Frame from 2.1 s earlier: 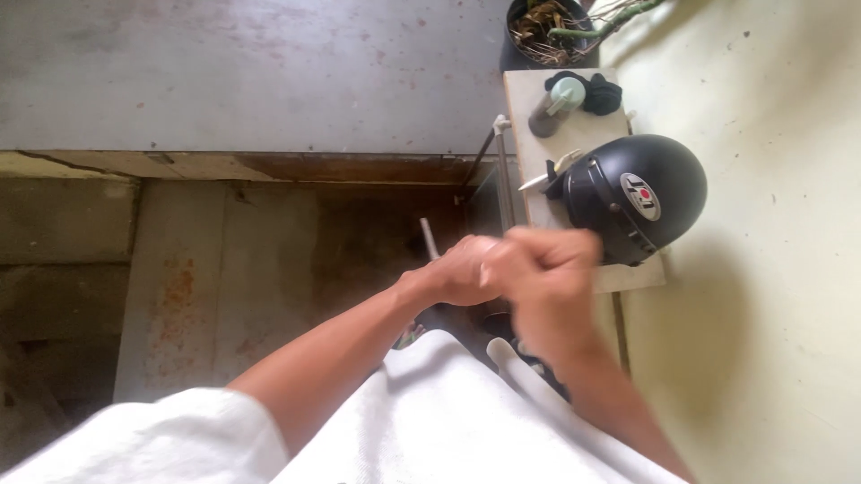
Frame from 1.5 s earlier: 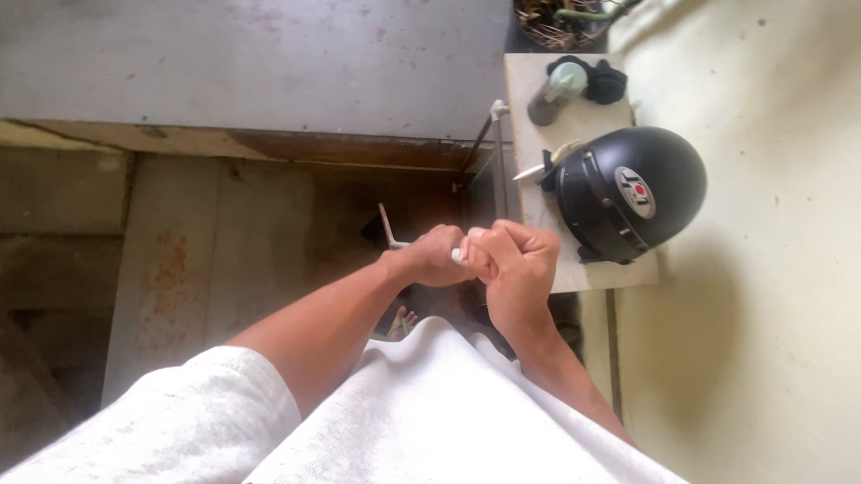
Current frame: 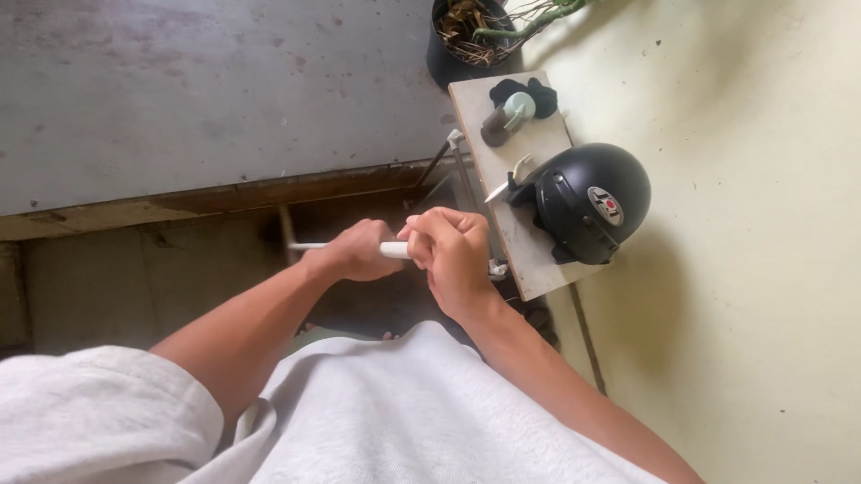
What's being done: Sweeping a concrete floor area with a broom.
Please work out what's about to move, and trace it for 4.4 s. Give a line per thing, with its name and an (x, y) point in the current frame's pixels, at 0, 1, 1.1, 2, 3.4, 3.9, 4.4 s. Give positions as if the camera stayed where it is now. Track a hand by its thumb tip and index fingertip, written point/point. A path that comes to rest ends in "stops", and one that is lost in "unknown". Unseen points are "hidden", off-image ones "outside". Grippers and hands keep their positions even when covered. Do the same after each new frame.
white-handled broom with black bristles: (336, 247) (388, 197) (379, 193) (363, 153) hidden (60, 183) (9, 189)
left hand: (398, 268)/(390, 260) (444, 219)/(440, 211) (437, 218)/(429, 214) (432, 155)/(430, 161) (191, 162)/(174, 170) (175, 174)/(185, 182) (165, 164)/(169, 177)
right hand: (417, 220)/(425, 255) (401, 179)/(417, 212) (406, 174)/(423, 206) (422, 61)/(448, 111) (19, 122)/(83, 149) (33, 127)/(88, 148) (100, 49)/(129, 76)

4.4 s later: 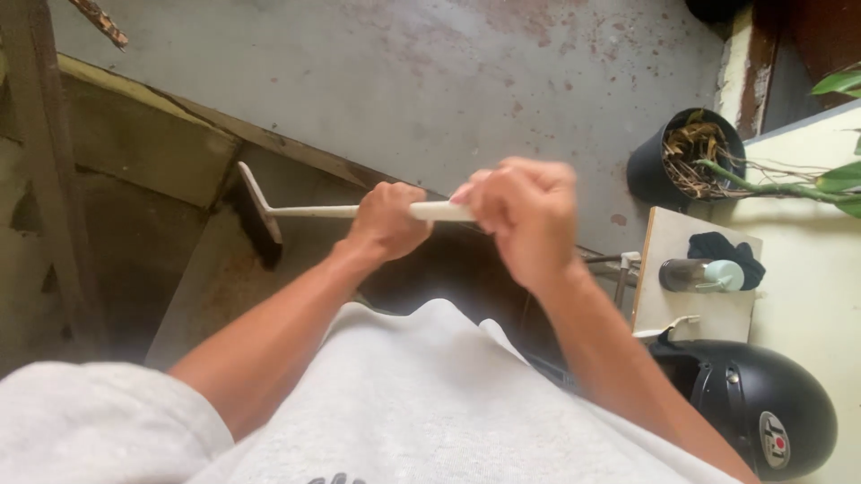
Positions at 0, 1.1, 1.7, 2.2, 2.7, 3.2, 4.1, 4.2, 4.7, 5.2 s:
white-handled broom with black bristles: (343, 211) (246, 204) (200, 202) (194, 185) (107, 74) (189, 59) (129, 383) (179, 423) (134, 358) outside
left hand: (425, 212)/(419, 221) (308, 215)/(305, 210) (304, 166)/(300, 191) (271, 177)/(274, 182) (224, 91)/(217, 108) (281, 52)/(271, 71) (192, 293)/(201, 312) (204, 320)/(215, 333) (139, 284)/(153, 283) outside/(49, 260)
right hand: (493, 183)/(504, 217) (229, 203)/(277, 222) (116, 35)/(167, 118) (160, 104)/(219, 117) outside/(189, 12) outside outside/(23, 271) (49, 405)/(76, 327) (38, 352)/(57, 300) outside

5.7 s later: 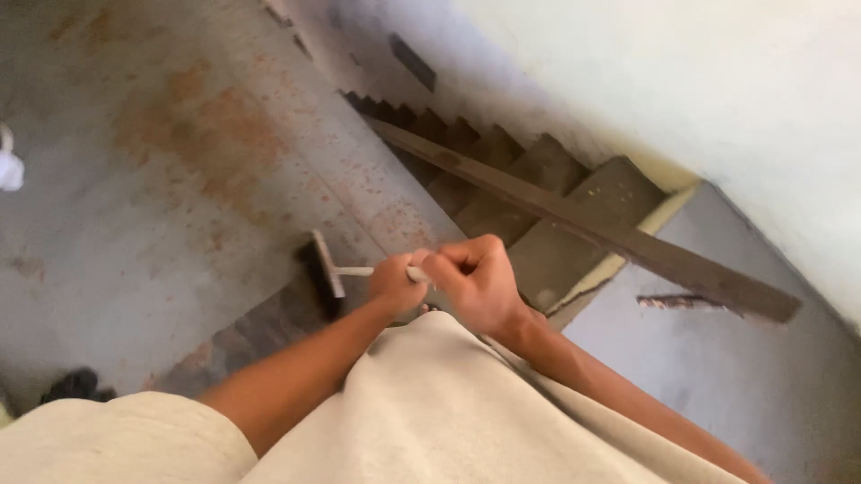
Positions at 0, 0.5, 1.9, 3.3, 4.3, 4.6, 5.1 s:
white-handled broom with black bristles: (369, 272) (516, 215) (338, 213) (252, 98) (248, 105) (347, 78) (226, 22)
left hand: (425, 279)/(422, 273) (524, 235)/(501, 255) (407, 260)/(402, 261) (316, 163)/(319, 170) (321, 160)/(323, 164) (372, 126)/(377, 147) (311, 105)/(301, 112)
right hand: (430, 255)/(449, 289) (470, 221)/(493, 275) (368, 178)/(365, 234) (205, 50)/(220, 96) (246, 66)/(249, 106) (219, 8)/(241, 54) outside

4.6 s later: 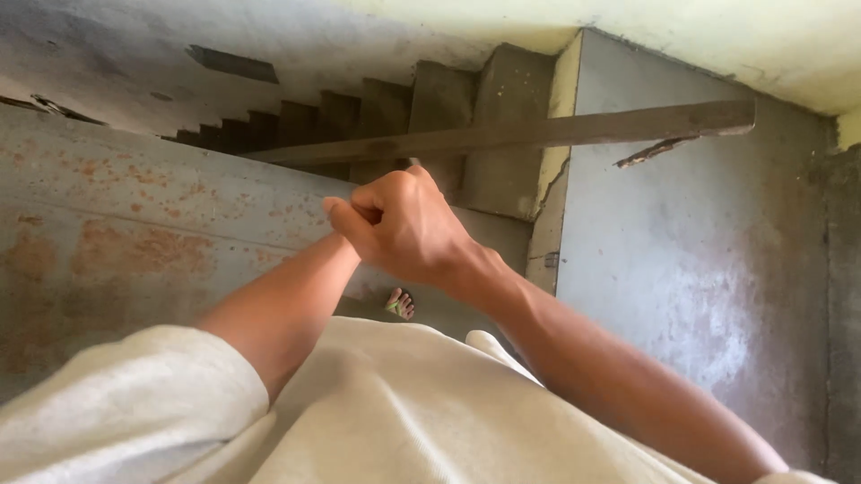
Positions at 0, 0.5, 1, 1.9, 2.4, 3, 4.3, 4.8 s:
white-handled broom with black bristles: (412, 168) (274, 201) (272, 209) outside (277, 308) hidden hidden (97, 453)
left hand: (410, 186)/(422, 200) (371, 212)/(355, 224) (349, 260)/(334, 262) outside (294, 356)/(307, 348) (237, 475)/(233, 480) outside outside/(148, 475)
right hand: (338, 205)/(387, 233) (324, 122)/(348, 189) (242, 229)/(256, 271) outside (274, 434)/(246, 430) (180, 396)/(115, 415) outside outside

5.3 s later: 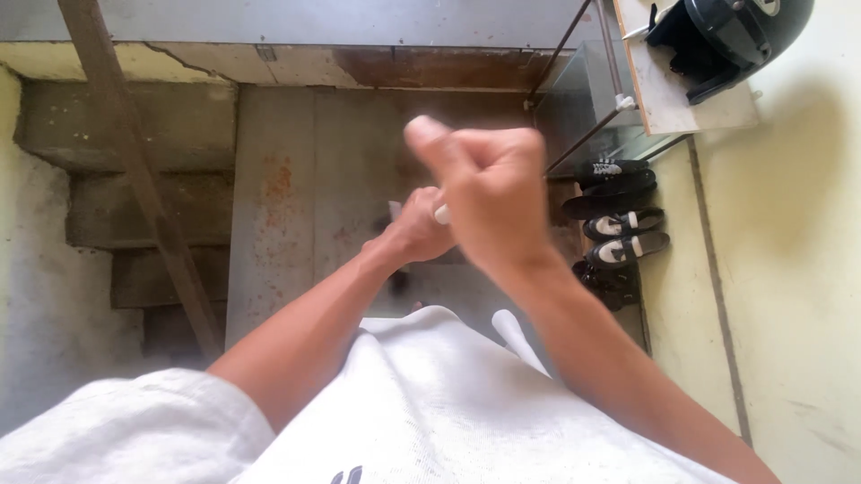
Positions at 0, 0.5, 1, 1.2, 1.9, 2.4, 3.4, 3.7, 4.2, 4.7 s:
white-handled broom with black bristles: (406, 229) (296, 267) (241, 282) (278, 264) (176, 326) (229, 376) (270, 449) outside (339, 447) outside
left hand: (466, 221)/(464, 218) (365, 264)/(368, 257) (365, 273)/(361, 279) (290, 269)/(291, 312) (273, 321)/(283, 313) (362, 340)/(367, 339) (362, 399)/(363, 395) (467, 443)/(448, 431) (383, 433)/(372, 434) (288, 455)/(290, 444)
right hand: (426, 132)/(444, 204) (316, 227)/(332, 269) (278, 194)/(312, 290) (204, 274)/(223, 329) (206, 313)/(216, 353) (242, 322)/(245, 423) (409, 420)/(429, 479) outside outside outside

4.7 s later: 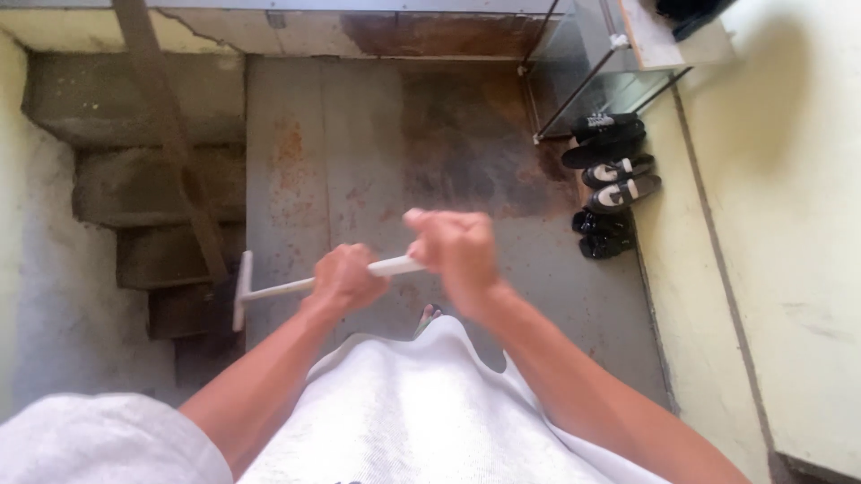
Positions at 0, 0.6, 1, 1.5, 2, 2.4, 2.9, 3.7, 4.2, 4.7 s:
white-handled broom with black bristles: (312, 282) (443, 259) (299, 288) (257, 341) (420, 401) (346, 392) (450, 411) (276, 446) outside (357, 459)
left hand: (380, 277)/(377, 274) (379, 258)/(397, 284) (372, 301)/(373, 293) (357, 316)/(359, 309) (472, 335)/(476, 309) (413, 364)/(407, 351) (512, 350)/(500, 346) (357, 418)/(357, 393) (467, 447)/(456, 449) (422, 448)/(413, 443)
right hand: (417, 219)/(428, 252) (349, 290)/(384, 331) (323, 284)/(341, 319) (378, 248)/(392, 293) (371, 343)/(401, 394) (392, 387)/(413, 417) (589, 363)/(628, 443) (342, 441)/(349, 466) outside outside

